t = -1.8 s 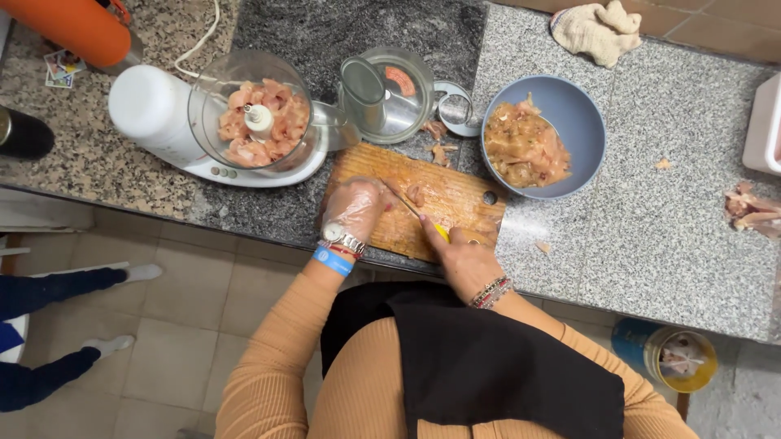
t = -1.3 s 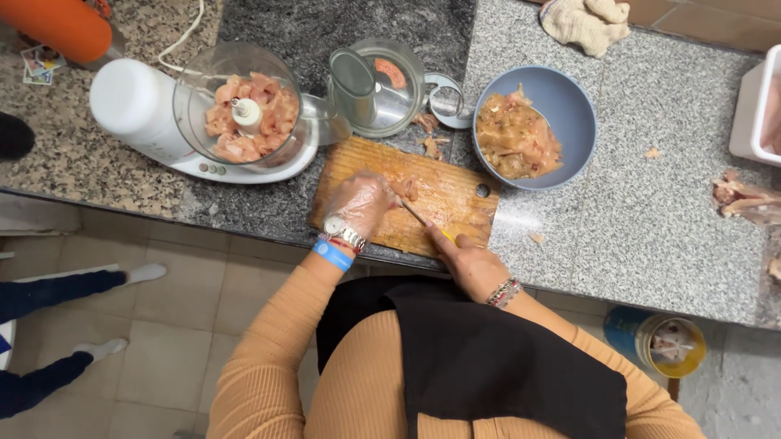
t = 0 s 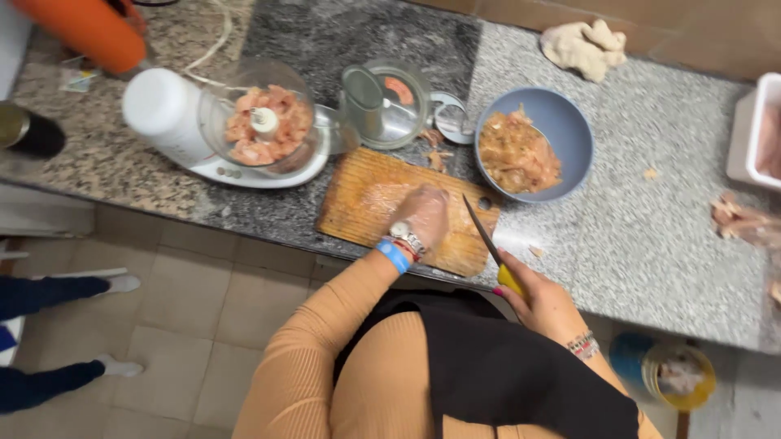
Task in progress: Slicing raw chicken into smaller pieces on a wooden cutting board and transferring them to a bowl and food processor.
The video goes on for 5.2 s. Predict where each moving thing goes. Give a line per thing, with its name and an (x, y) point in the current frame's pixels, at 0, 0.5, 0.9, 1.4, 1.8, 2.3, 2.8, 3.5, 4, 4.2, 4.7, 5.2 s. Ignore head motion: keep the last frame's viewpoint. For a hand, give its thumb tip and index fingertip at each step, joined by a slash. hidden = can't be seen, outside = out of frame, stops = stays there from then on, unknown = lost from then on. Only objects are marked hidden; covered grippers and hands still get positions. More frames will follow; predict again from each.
yellow-handled knife: (498, 260) (473, 253) (482, 255) (577, 255) (599, 252) (581, 237) (569, 236) (593, 248) (578, 243) (568, 241) (539, 241) (466, 252)
brownish chicken strip: hidden hidden hidden hidden hidden (517, 119) hidden hidden (491, 153) (471, 163) (436, 203) (417, 196)
left hand: (438, 204)/(438, 202) (243, 99)/(244, 108) (299, 59)/(282, 58) (523, 145)/(512, 142) (527, 138)/(518, 131) (497, 114)/(492, 113) (518, 146)/(508, 126) (532, 118)/(516, 123) (480, 142)/(485, 147) (452, 155)/(461, 158) (427, 189)/(428, 196) (415, 205)/(403, 185)
right hand: (499, 291)/(501, 250) (475, 286)/(479, 242) (481, 290)/(495, 246) (561, 283)/(588, 265) (584, 276)/(609, 261) (568, 264)/(591, 246) (555, 265)/(581, 244) (578, 276)/(601, 256) (565, 273)/(590, 250) (556, 271)/(579, 246) (530, 270)/(552, 245) (470, 282)/(470, 246)

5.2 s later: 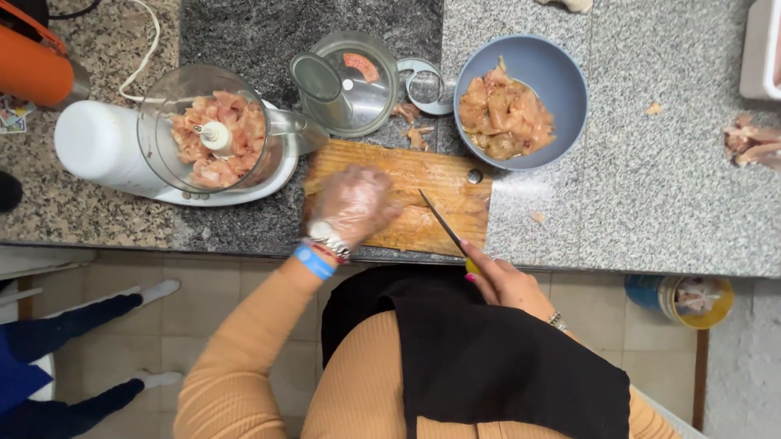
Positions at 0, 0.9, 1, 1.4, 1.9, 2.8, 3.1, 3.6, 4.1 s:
yellow-handled knife: (463, 249) (421, 227) (414, 217) (444, 249) (399, 238) (372, 229) (384, 237) (379, 234) (355, 245)
brownish chicken strip: (400, 199) (396, 183) (394, 179) (365, 195) (368, 193) (362, 185) (369, 187) (395, 188) (395, 188)
left hand: (400, 209)/(383, 188) (388, 206)/(369, 189) (387, 206)/(373, 195) (355, 227)/(341, 178) (349, 200)/(331, 190) (327, 209)/(308, 198) (324, 200)/(310, 199) (312, 215)/(302, 203) (309, 212)/(295, 202)
right hand: (472, 280)/(466, 242) (422, 255)/(418, 220) (427, 247)/(412, 210) (455, 286)/(450, 248) (408, 275)/(401, 236) (386, 262)/(368, 223) (411, 270)/(386, 236) (388, 265)/(381, 232) (365, 277)/(356, 242)

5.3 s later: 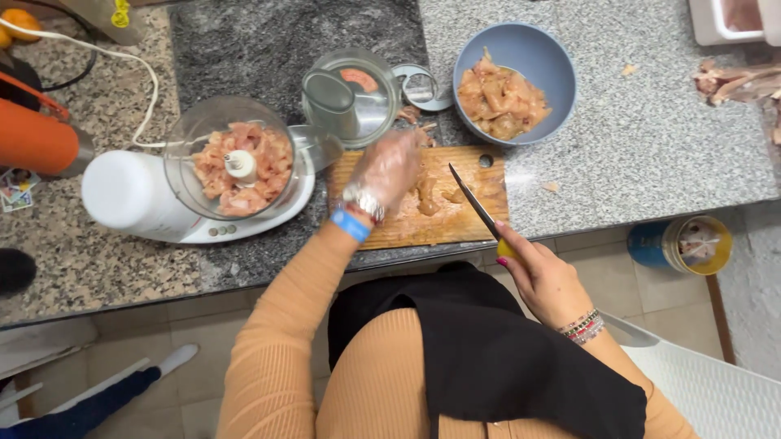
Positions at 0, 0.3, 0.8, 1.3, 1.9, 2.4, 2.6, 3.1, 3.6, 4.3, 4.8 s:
yellow-handled knife: (497, 235) (507, 226) (473, 217) (429, 228) (497, 242) (558, 220) (570, 215) (572, 213) (541, 221) (527, 217) (580, 181)
brownish chicken strip: (426, 193) (426, 193) (426, 193) (426, 193) (426, 193) (440, 185) (455, 192) (431, 210) (359, 203) (224, 189) (224, 189)
left hand: (412, 151)/(415, 141) (381, 169)/(385, 160) (381, 218)/(366, 221) (371, 223)/(349, 217) (374, 203)/(357, 198) (481, 195)/(438, 191) (488, 215)/(462, 189) (439, 235)/(451, 207) (432, 200)/(425, 198) (222, 143)/(198, 168) (441, 95)/(435, 98)
right hand: (502, 260)/(499, 223) (516, 252)/(511, 214) (488, 242)/(472, 207) (448, 256)/(430, 223) (515, 267)/(499, 230) (574, 244)/(558, 210) (586, 237)/(571, 204) (588, 236)/(574, 203) (556, 244)/(540, 211) (543, 238)/(527, 206) (585, 212)/(590, 168)

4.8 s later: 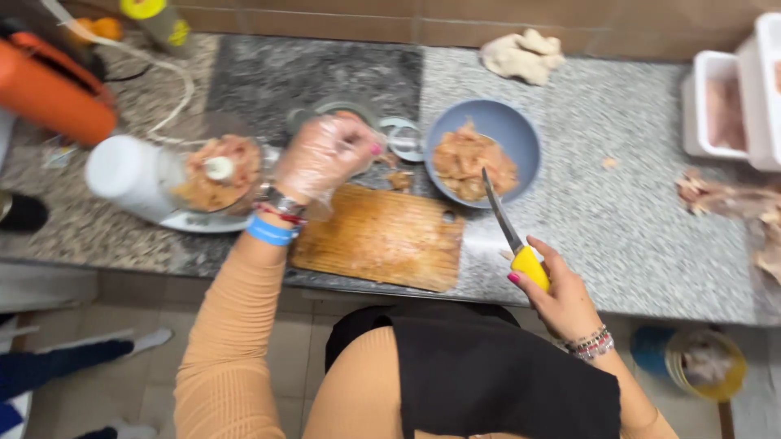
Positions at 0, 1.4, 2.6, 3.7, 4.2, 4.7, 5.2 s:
yellow-handled knife: (517, 248) (580, 242) (474, 250) (446, 252) (450, 252) (469, 276) (471, 279)
pale chicken strip: hidden (472, 161) (413, 231) (412, 234) (428, 234) (414, 230) (419, 225)
left hand: (375, 141)/(375, 144) (477, 174)/(483, 169) (374, 226)/(376, 228) (397, 243)/(382, 246) (416, 229)/(400, 235) (367, 206)/(366, 208) (394, 229)/(396, 221)
right hand: (515, 278)/(530, 239) (584, 271)/(586, 239) (495, 274)/(475, 247) (463, 280)/(442, 249) (464, 281)/(448, 247) (490, 308)/(469, 271) (493, 313)/(473, 277)

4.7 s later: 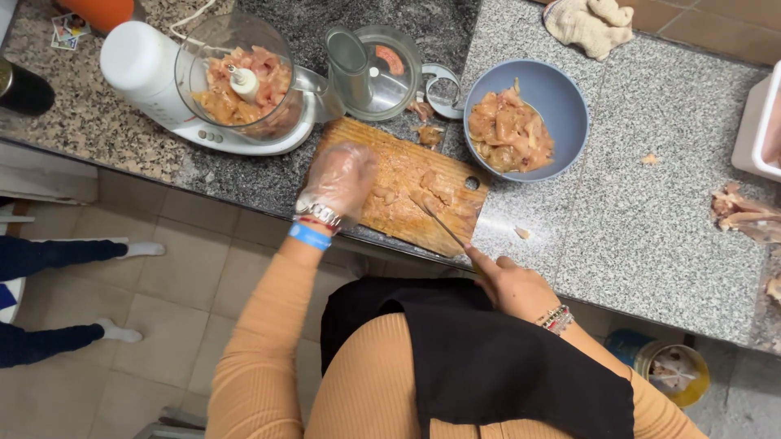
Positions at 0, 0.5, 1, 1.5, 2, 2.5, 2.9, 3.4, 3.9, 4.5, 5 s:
yellow-handled knife: (466, 249) (467, 252) (491, 266) (479, 236) (508, 247) (481, 238) (469, 235) (458, 234) (461, 243) (461, 249) (460, 240)
pale chicken strip: (417, 191) (424, 187) (431, 183) (431, 183) hidden hidden hidden hidden hidden hidden hidden
left hand: (372, 158)/(371, 161) (397, 187)/(400, 180) (408, 182)/(399, 174) (429, 203)/(391, 173) (447, 209)/(446, 204) (266, 75)/(261, 71) (201, 1)/(182, 22) (277, 160)/(270, 164) (278, 158)/(279, 168) (287, 147)/(277, 154) (222, 139)/(226, 140)
right hand: (481, 283)/(467, 244) (483, 289)/(470, 250) (504, 298)/(492, 259) (487, 264)/(483, 223) (511, 272)/(511, 234) (483, 267)/(485, 227) (471, 264)/(474, 224) (460, 262)/(461, 223) (463, 271)/(464, 232) (464, 277)/(464, 237) (463, 268)/(463, 228)

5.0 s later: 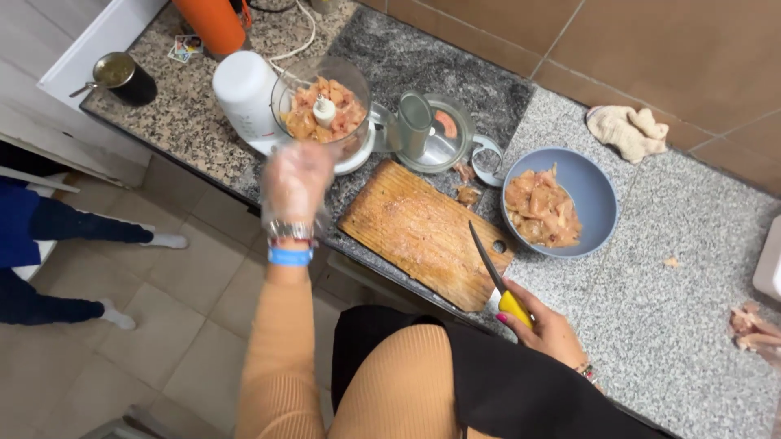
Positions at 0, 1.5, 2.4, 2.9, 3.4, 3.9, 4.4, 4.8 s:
yellow-handled knife: (503, 290) (494, 254) (517, 254) (633, 311) (634, 299) (617, 304) (636, 326) (627, 321)
long pink chicken strip: hidden hidden hidden hidden (586, 172) (576, 179) (571, 177) (567, 176)
left hand: (330, 151)/(331, 153) (358, 43)/(341, 54) (529, 174)/(529, 142) (549, 201)/(556, 197) (574, 175)/(576, 166) (573, 174)/(554, 175) (544, 185)/(539, 182) (553, 178)/(542, 174)
right hand: (501, 317)/(507, 280) (479, 288)/(492, 276) (490, 275)/(506, 268) (596, 318)/(608, 317) (597, 311)/(609, 307) (581, 318)/(590, 314) (598, 334)/(610, 331) (593, 334)/(604, 331)

